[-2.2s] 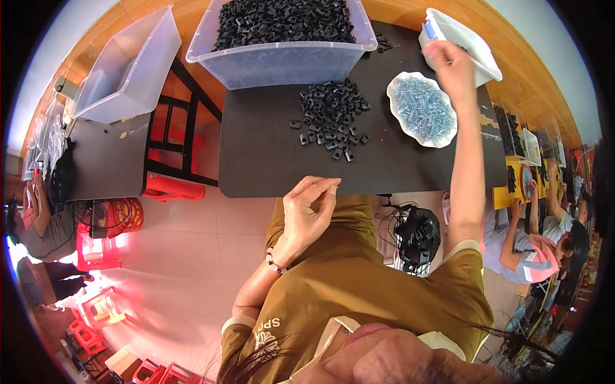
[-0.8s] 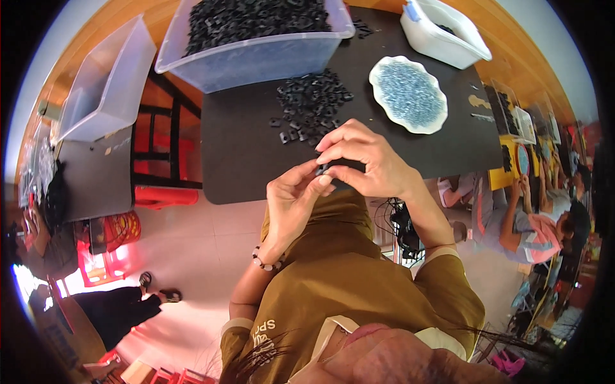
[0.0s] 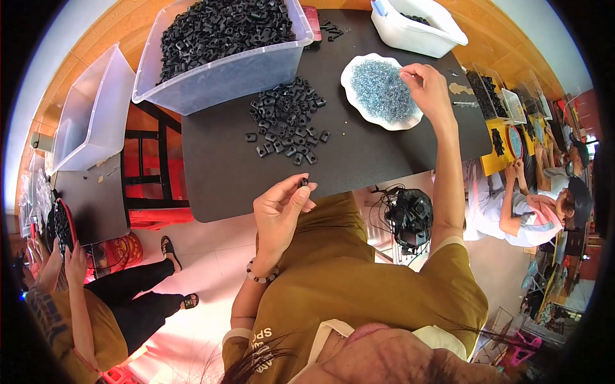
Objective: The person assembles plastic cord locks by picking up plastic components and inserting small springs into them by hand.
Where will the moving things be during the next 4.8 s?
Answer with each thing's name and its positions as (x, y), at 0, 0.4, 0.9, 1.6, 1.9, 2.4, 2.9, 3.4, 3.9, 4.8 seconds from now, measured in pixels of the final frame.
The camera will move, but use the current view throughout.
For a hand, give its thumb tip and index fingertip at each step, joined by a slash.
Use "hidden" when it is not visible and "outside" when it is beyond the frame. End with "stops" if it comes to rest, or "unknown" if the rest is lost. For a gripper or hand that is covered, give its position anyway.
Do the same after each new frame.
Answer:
black plastic cord lock part: (305, 182) (304, 184) (303, 186) (311, 188) (311, 191) (305, 189) (298, 191) (304, 190) (315, 200) (312, 200)
small metal spring: hidden hidden hidden (314, 186) (312, 191) (307, 188) (299, 190) (307, 190) hidden hidden
black plastic cord lock part: hidden hidden hidden hidden hidden hidden (312, 113) (316, 175) (322, 199) (319, 197)
left hand: (305, 188)/(305, 174) (305, 191)/(305, 178) (304, 192)/(304, 179) (312, 195)/(311, 177) (313, 199)/(312, 181) (309, 196)/(307, 179) (300, 198)/(299, 183) (307, 198)/(304, 181) (316, 204)/(314, 188) (314, 204)/(310, 188)
right hand: (405, 74)/(404, 70) (393, 76)/(393, 72) (391, 78)/(390, 74) (329, 184)/(327, 177) (327, 191)/(323, 184) (335, 129)/(331, 121) (315, 115)/(315, 110) (320, 169)/(314, 165) (324, 198)/(326, 195) (321, 193)/(321, 190)

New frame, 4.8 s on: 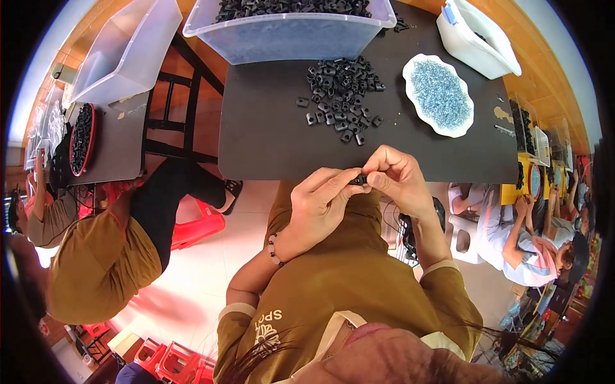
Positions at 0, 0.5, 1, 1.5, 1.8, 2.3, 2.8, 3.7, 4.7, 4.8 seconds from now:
black plastic cord lock part: hidden hidden hidden hidden hidden hidden (376, 122) (355, 154) (344, 161) (343, 161)
left hand: (356, 185)/(358, 169) (363, 190)/(365, 171) (362, 186)/(360, 169) (353, 172)/(355, 159) (345, 171)/(350, 163) (341, 171)/(347, 162) (344, 168)/(349, 159) (351, 167)/(352, 145) (346, 167)/(343, 152) (345, 167)/(343, 152)
right hand: (369, 176)/(366, 173) (384, 172)/(351, 178) (376, 170)/(355, 171) (440, 70)/(442, 70) (470, 27)/(471, 26) (363, 100)/(360, 96) (387, 127)/(387, 116) (364, 152)/(368, 148) (446, 83)/(449, 83) (448, 82)/(451, 82)

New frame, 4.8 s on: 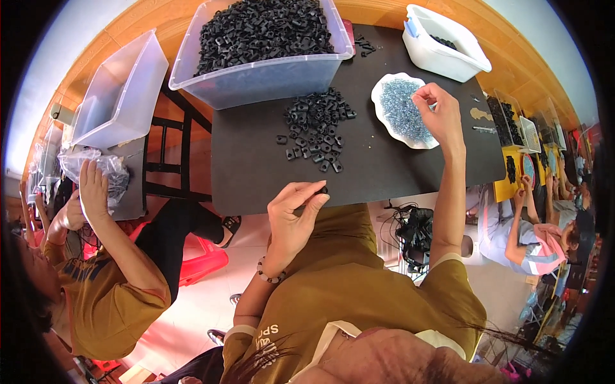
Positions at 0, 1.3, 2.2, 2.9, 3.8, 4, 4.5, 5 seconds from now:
black plastic cord lock part: (323, 190) (325, 194) (308, 193) (309, 192) (325, 205) (326, 206) stops
small metal spring: hidden (327, 194) (311, 193) (312, 191) hidden hidden hidden hidden
black plastic cord lock part: hidden hidden (327, 129) (332, 135) (332, 204) (332, 205) stops
left hand: (325, 195)/(322, 182) (326, 199)/(325, 185) (308, 200)/(307, 185) (310, 199)/(309, 184) (326, 209)/(323, 195) (327, 210)/(325, 197) (323, 211)/(325, 199) (328, 214)/(324, 204)
right hand: (415, 97)/(419, 96) (341, 194)/(334, 188) (333, 131)/(331, 125) (333, 130)/(332, 131) (333, 203)/(336, 200) (332, 203)/(336, 202) (328, 207)/(333, 206) (333, 205)/(337, 205)

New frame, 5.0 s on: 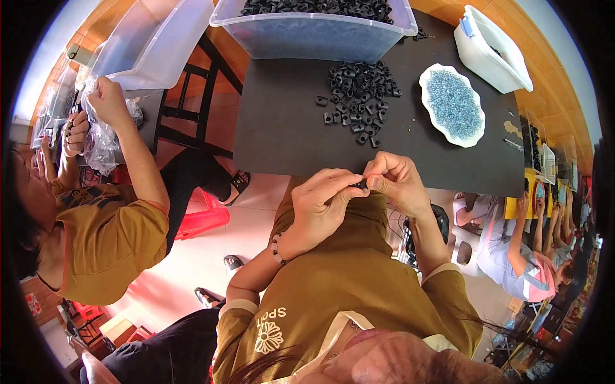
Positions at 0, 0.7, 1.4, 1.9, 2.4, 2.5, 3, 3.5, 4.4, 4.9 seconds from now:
black plastic cord lock part: (375, 141) (375, 141) (375, 141) (375, 141) (375, 141) (375, 141) (374, 142) (380, 163) (358, 174) (361, 169)
left hand: (359, 188)/(358, 176) (356, 184)/(354, 168) (361, 191)/(364, 174) (360, 178)/(363, 162) (350, 168)/(354, 160) (350, 169)/(354, 161) (354, 170)/(358, 164) (368, 172)/(369, 160) (349, 163)/(360, 167) (355, 170)/(361, 161)
right hand: (368, 179)/(370, 181) (379, 163)/(354, 172) (372, 172)/(349, 182) (366, 170)/(371, 174) (492, 39)/(492, 41) (453, 60)/(450, 60) (373, 150)/(384, 140) (379, 169)/(384, 158) (468, 108)/(470, 102) (467, 107)/(469, 107)

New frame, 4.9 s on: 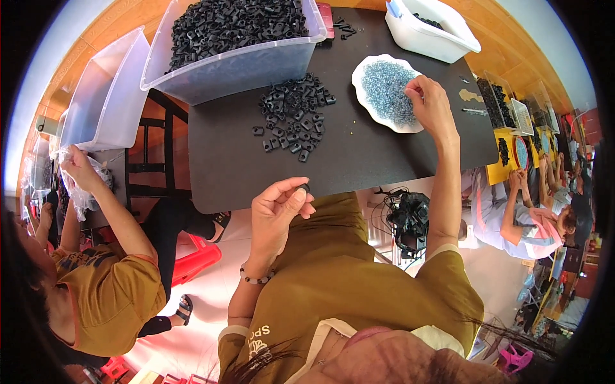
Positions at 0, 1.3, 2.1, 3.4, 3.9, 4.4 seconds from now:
black plastic cord lock part: (305, 188) (304, 193) (301, 202) (298, 194) (306, 197) (302, 197)
left hand: (299, 191)/(306, 179) (300, 192)/(311, 181) (301, 207)/(312, 197) (304, 200)/(301, 181) (312, 202)/(307, 184) (310, 202)/(305, 186)
right hand: (411, 91)/(412, 89) (312, 190)/(317, 187) (308, 197)/(304, 190) (317, 190)/(315, 184) (321, 190)/(319, 189) (319, 191)/(314, 188)

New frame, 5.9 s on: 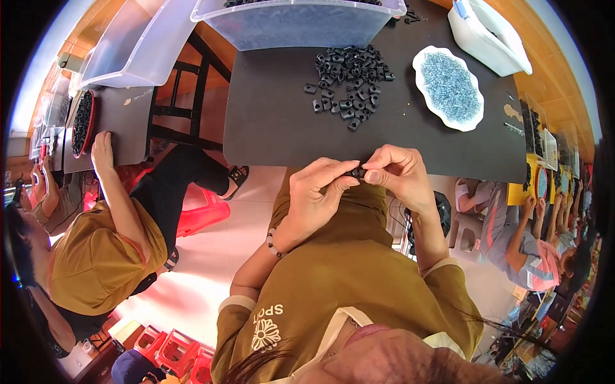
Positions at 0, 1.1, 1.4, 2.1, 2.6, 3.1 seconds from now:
black plastic cord lock part: (355, 173) (352, 172) (346, 161) (356, 167) (362, 170) (365, 175)
black plastic cord lock part: (362, 173) (356, 170) (352, 160) (365, 168) (371, 169) (372, 175)
left hand: (356, 178)/(357, 161) (340, 176)/(352, 161) (346, 164)/(347, 152) (358, 175)/(362, 158) (363, 176)/(363, 157) (366, 181)/(367, 164)
right hand: (365, 175)/(367, 170) (354, 173)/(362, 173) (355, 161)/(361, 163) (369, 169)/(370, 161) (376, 168)/(376, 167) (375, 176)/(377, 173)

